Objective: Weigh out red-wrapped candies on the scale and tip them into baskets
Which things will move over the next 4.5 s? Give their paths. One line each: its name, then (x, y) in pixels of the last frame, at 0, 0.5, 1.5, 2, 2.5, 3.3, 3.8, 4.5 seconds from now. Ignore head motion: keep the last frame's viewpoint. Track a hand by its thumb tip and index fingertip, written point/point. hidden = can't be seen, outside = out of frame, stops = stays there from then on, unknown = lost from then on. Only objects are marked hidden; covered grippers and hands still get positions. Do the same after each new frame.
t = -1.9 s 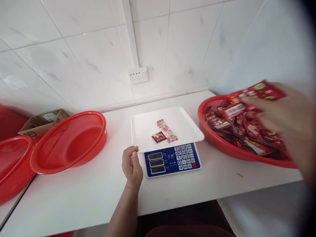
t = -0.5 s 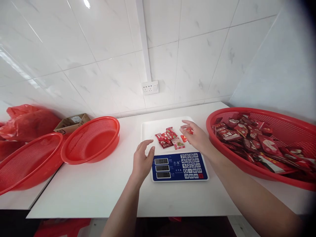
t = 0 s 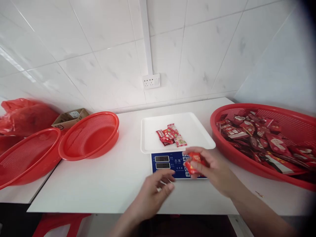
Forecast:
small orange-red candy: (191, 168) (184, 195) (178, 150) (177, 145) stops
small orange-red candy: (196, 158) (196, 197) (195, 153) (207, 173) (188, 197) (187, 196) (255, 150) hidden
left hand: (173, 183)/(174, 174) (184, 197)/(184, 205) (161, 165)/(163, 162) (153, 178)/(155, 181) (185, 193)/(185, 186) (186, 194)/(180, 208) (187, 187)/(184, 198) (182, 187)/(179, 195)
right hand: (189, 159)/(184, 152) (188, 194)/(182, 192) (186, 149)/(180, 149) (198, 174)/(192, 168) (186, 202)/(176, 174) (186, 198)/(192, 213) (262, 153)/(245, 144) (301, 128)/(291, 125)

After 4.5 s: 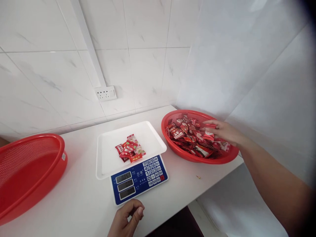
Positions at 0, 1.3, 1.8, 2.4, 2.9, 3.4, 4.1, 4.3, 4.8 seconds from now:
red plastic mesh basket: (24, 176) (24, 176) (24, 176) (7, 183) (21, 186) (26, 190) (18, 202) stops
red patterned candy: (128, 148) (128, 148) (128, 148) (128, 148) (128, 148) (128, 148) (128, 148) (128, 148) (63, 168)
small orange-red candy: (136, 157) (136, 157) (136, 157) (136, 157) (146, 153) hidden hidden hidden hidden
left hand: (143, 205)/(143, 215) (144, 220)/(147, 219) (55, 198)/(49, 191) (44, 199)/(36, 192) (49, 211)/(47, 204) (47, 212)/(49, 211) (128, 161)/(127, 151) (131, 155)/(131, 146) (70, 166)/(64, 158)

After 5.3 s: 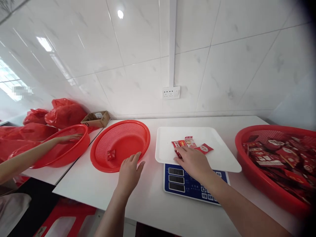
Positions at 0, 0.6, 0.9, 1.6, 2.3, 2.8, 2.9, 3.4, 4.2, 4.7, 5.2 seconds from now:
long pink candy packet: (191, 143) (191, 143) (191, 143) (191, 143) (191, 143) (191, 143) (191, 143) (191, 143) (189, 146) (166, 130) (137, 132)
small dark red candy with white label: (178, 154) (145, 143) (130, 150) stops
red candy with white lettering: (175, 144) (175, 145) (175, 146) (125, 157) stops
small orange-red candy: (182, 143) (182, 143) (182, 143) (182, 143) (183, 141) (173, 145) (173, 142) (169, 146) (113, 162) stops
left hand: (141, 161)/(141, 153) (141, 170)/(141, 163) (138, 168)/(141, 162) (139, 166)/(140, 160) stops
right hand: (177, 155)/(175, 152) (159, 141)/(153, 126) (181, 149)/(172, 142) (166, 133)/(165, 122) (187, 142)/(183, 141) (167, 137)/(165, 132) (175, 144)/(170, 138) (174, 147)/(165, 144) (185, 136)/(180, 132) (173, 121)/(173, 124) (206, 150)/(197, 145)

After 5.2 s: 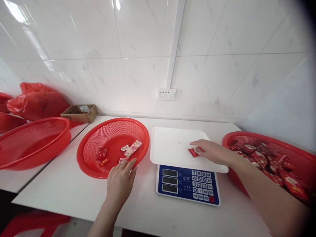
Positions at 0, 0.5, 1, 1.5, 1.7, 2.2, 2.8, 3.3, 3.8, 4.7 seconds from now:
red plastic mesh basket: (114, 147) (115, 146) (110, 133) (111, 129) stops
red candy with pale oval label: (196, 151) (153, 140) (109, 136) stops
left hand: (134, 165)/(135, 159) (134, 166)/(135, 159) (127, 145)/(127, 140) (162, 136)/(156, 124) (186, 147)/(179, 133) (190, 147)/(183, 132) (171, 137)/(164, 126) (175, 139)/(169, 129) (174, 140)/(170, 135) (174, 144)/(174, 137)
right hand: (199, 151)/(190, 146) (158, 142)/(155, 131) (225, 165)/(218, 155) (280, 189)/(265, 168) (271, 183)/(258, 163) (295, 165)/(281, 154) (309, 158)/(314, 147) unknown

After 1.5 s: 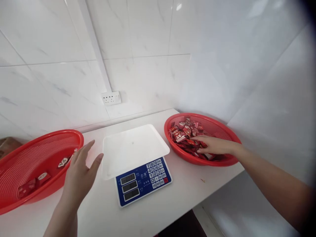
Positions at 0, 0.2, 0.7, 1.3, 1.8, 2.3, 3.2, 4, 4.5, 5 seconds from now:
small red and black candy: hidden hidden hidden hidden hidden hidden (147, 155) (127, 152) (127, 158) (127, 158)
large plain red candy packet: hidden hidden hidden hidden hidden hidden (138, 145) (140, 148) (145, 151) (144, 153)
left hand: (101, 153)/(94, 142) (124, 156)/(119, 142) (125, 155)/(120, 141) (111, 150)/(103, 140) (111, 153)/(106, 143) (107, 155)/(107, 150) (120, 153)/(120, 146) (130, 158)/(126, 144) (121, 156)/(120, 144) (90, 154)/(91, 147)
right hand: (197, 151)/(190, 139) (194, 148)/(187, 137) (198, 132)/(193, 127) (202, 124)/(204, 116) unknown

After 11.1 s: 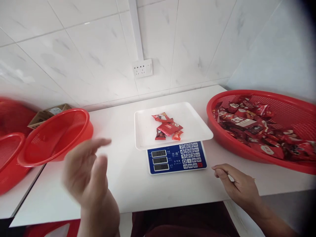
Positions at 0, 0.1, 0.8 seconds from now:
left hand: (98, 154)/(94, 138) (108, 137)/(101, 127) (86, 139)/(79, 139)

